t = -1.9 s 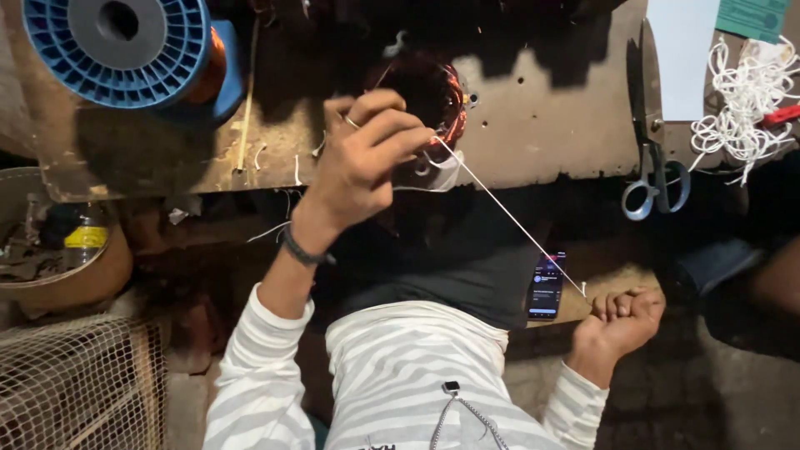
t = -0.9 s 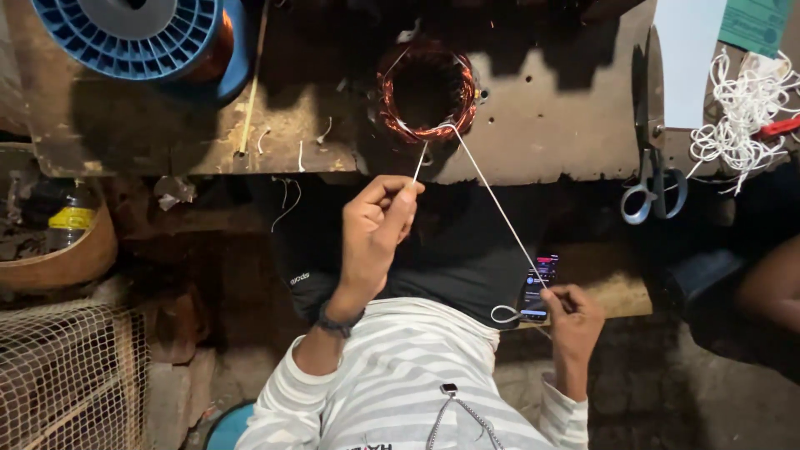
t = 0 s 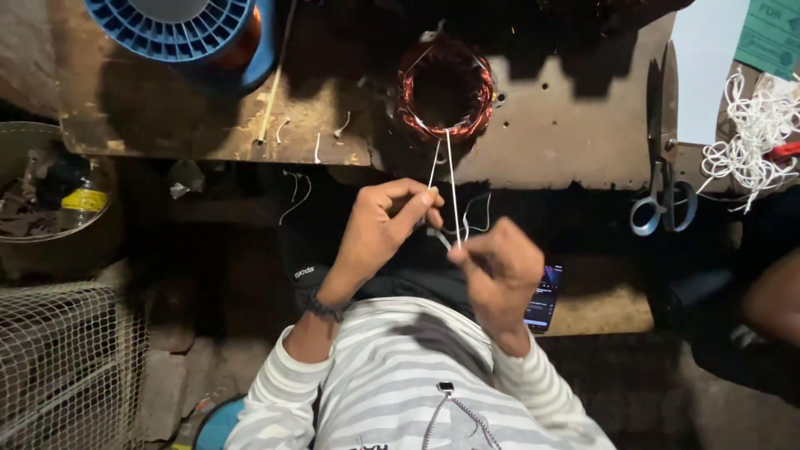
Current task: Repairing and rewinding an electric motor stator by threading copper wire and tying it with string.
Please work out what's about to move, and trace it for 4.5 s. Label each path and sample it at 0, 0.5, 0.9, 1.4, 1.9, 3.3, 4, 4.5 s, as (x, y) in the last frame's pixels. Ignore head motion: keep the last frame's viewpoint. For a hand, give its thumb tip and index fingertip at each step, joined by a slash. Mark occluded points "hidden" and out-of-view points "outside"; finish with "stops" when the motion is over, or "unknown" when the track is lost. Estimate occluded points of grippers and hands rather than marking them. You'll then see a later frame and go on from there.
long white lacing string: (454, 200) (453, 236) (442, 240) (436, 260) (423, 247) (423, 272) (426, 281) (422, 270)
left hand: (429, 193)/(438, 202) (443, 169)/(461, 181) (428, 165)/(439, 184) (426, 171)/(442, 188) (430, 166)/(440, 179) (435, 169)/(435, 166) (457, 183)/(453, 188) (462, 162)/(475, 153)
right hand: (456, 248)/(464, 249) (453, 334)/(462, 331) (492, 279)/(479, 243) (577, 340)/(631, 376) (465, 174)/(461, 166) (471, 90)/(491, 98) (455, 119)/(471, 112) (469, 137)/(473, 133)

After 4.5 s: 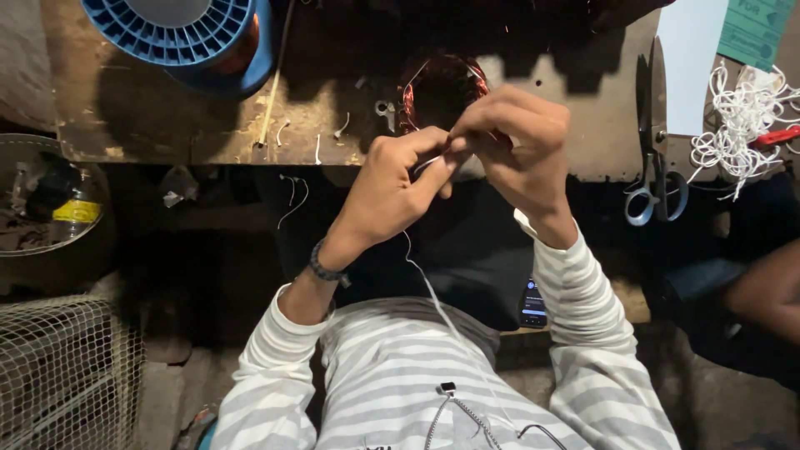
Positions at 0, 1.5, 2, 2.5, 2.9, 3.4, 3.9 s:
motor stator with copper windings: (442, 98) (442, 98) (442, 98) (459, 89) (455, 92) (463, 82) (460, 90)
long white lacing string: (416, 265) (440, 284) (446, 183) (455, 155) (452, 151) (479, 206) (488, 231)
thin twisted wire needle: (542, 429) (542, 429) (506, 255) (490, 177) (473, 177) (522, 275) (589, 390)
left hand: (451, 156)/(464, 146) (469, 221)/(451, 218) (458, 260)/(471, 247) (450, 176)/(439, 138) (454, 180)/(439, 131) (432, 165)/(472, 109) (433, 152)/(468, 116)
right hand: (457, 130)/(461, 126) (455, 111)/(462, 97) (703, 431)/(671, 432) (497, 178)/(506, 176) (486, 193)/(484, 147) (577, 237)/(577, 245) (580, 275)/(591, 265)

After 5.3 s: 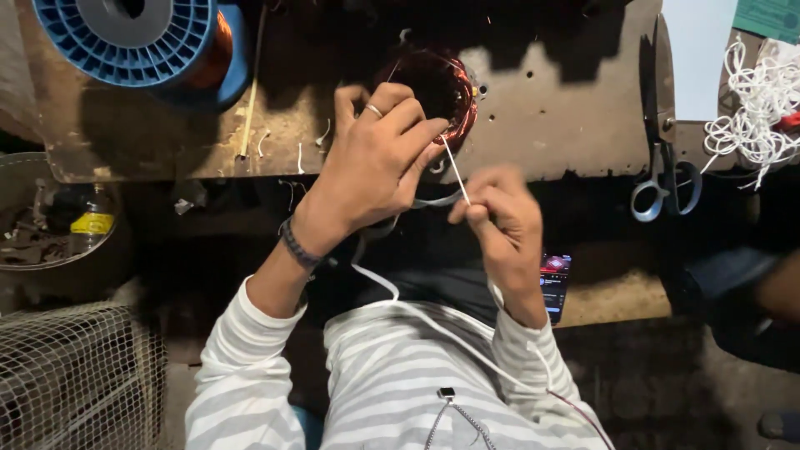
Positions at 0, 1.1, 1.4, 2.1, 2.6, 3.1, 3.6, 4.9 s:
long white lacing string: (431, 206) (427, 251) (472, 203) (431, 202) (555, 209) (480, 240) (468, 242) (447, 285)
thin twisted wire needle: (581, 415) (502, 225) (486, 186) (453, 117) (758, 362) (685, 387) (588, 421) hidden
left hand: (439, 149)/(444, 116) (449, 154)/(437, 147) (450, 154)/(436, 147) (443, 158)/(443, 128) (443, 161)/(441, 135) (444, 154)/(450, 128) (444, 154)/(462, 118) (447, 160)/(422, 155)
right hand: (458, 202)/(450, 210) (565, 296)/(581, 309) (493, 189)/(501, 189) (460, 127)/(477, 105) (765, 323)/(767, 333) (568, 271)/(588, 253) (457, 190)/(471, 187) (407, 210)/(421, 209)

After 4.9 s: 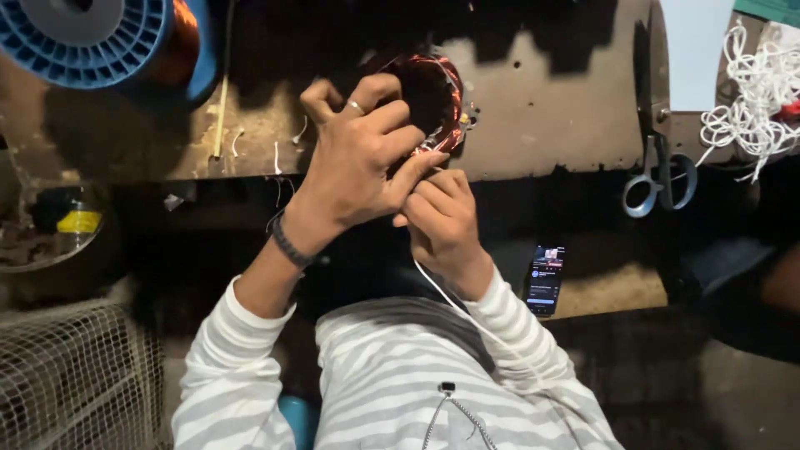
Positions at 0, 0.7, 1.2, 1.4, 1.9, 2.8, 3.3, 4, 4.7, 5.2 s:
long white lacing string: (438, 285) (424, 177) (409, 188) (471, 172) (469, 207) (504, 234) (435, 237) (460, 240) (457, 248) (425, 215)
thin twisted wire needle: hidden (488, 181) (504, 190) (512, 194) (531, 261) (575, 421) stops
left hand: (438, 158)/(413, 152) (440, 152)/(427, 140) (434, 154)/(438, 119) (438, 153)/(444, 115) (436, 156)/(440, 125) (439, 157)/(435, 125) (432, 162)/(427, 134) (430, 176)/(410, 163) (437, 173)/(444, 171) (414, 160)/(410, 121)
right hand: (398, 209)/(412, 208) (500, 188)/(505, 188) (434, 118)/(461, 92) (649, 253)/(625, 231) (610, 286)/(621, 269) (517, 241)/(526, 237) (454, 218)/(448, 225) (506, 256)/(475, 260) (518, 244)/(487, 263) (404, 217)/(410, 216)

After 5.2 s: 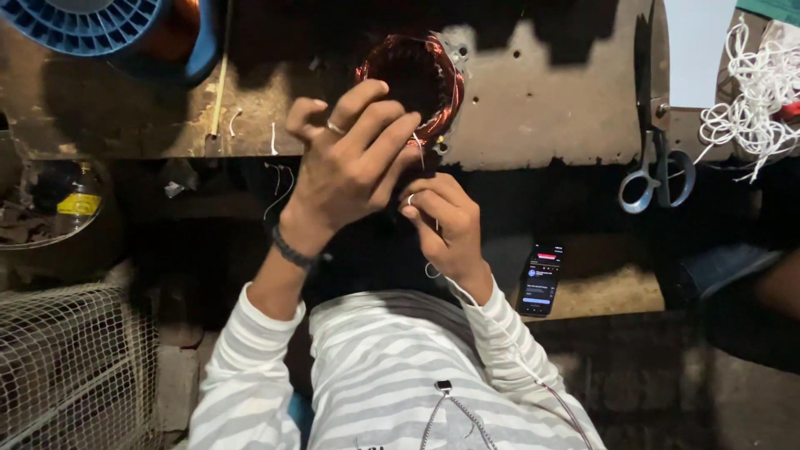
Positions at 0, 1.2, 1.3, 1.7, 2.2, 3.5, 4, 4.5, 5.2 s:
motor stator with copper windings: (408, 87) (414, 88) stops
long white lacing string: (425, 206) (433, 175) (431, 166) (426, 162) (526, 219) (441, 168) (427, 207) (466, 203) (437, 180)
thin twisted wire needle: (570, 415) (451, 168) (437, 177) (441, 158) (654, 331) hidden hidden hidden (433, 130)
left hand: (416, 147)/(413, 106) (421, 151)/(409, 131) (422, 148)/(407, 133) (422, 152)/(408, 134) (411, 149)/(428, 123) (409, 152)/(423, 134) (431, 152)/(394, 132) (435, 148)/(426, 140) (434, 145)/(428, 133)
right hand: (404, 207)/(409, 206) (458, 170)/(470, 166) (443, 164)/(459, 160) (445, 158)/(459, 149) (702, 316)/(712, 313) (450, 184)/(451, 200) (466, 183)/(474, 199) (562, 185)/(539, 173) (453, 156)/(459, 151)

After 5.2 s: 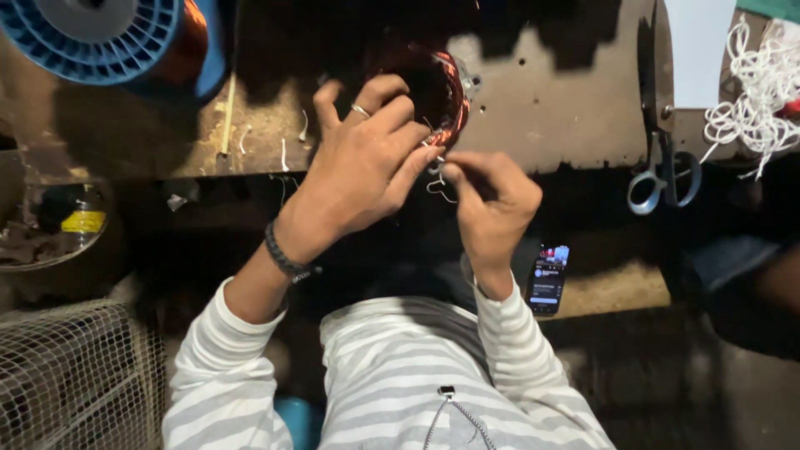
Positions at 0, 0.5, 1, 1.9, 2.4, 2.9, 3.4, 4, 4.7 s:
motor stator with copper windings: (415, 99) (416, 101) (415, 98) (416, 92) (422, 83) (425, 108) (428, 94) stops
long white lacing string: (438, 185) (439, 177) (503, 236) (459, 145) (449, 184) (430, 201) (461, 224) (490, 209) (451, 179)
thin twisted wire needle: (431, 135) (443, 117) (594, 366) hidden hidden hidden hidden hidden (469, 172)
left hand: (433, 151)/(426, 139) (427, 158)/(440, 124) (432, 158)/(463, 123) (434, 151)/(465, 113) (432, 152)/(464, 112) (442, 176)/(465, 124) (445, 154)/(432, 144) (452, 152)/(437, 140) (452, 157)/(438, 145)
right hand: (453, 160)/(458, 156) (438, 132)/(467, 90) (646, 359)/(636, 371) (438, 144)/(463, 129) (457, 202)/(453, 213) (473, 197)/(463, 209) (559, 231)/(528, 213) (564, 261)/(559, 251) (477, 171)/(487, 164)

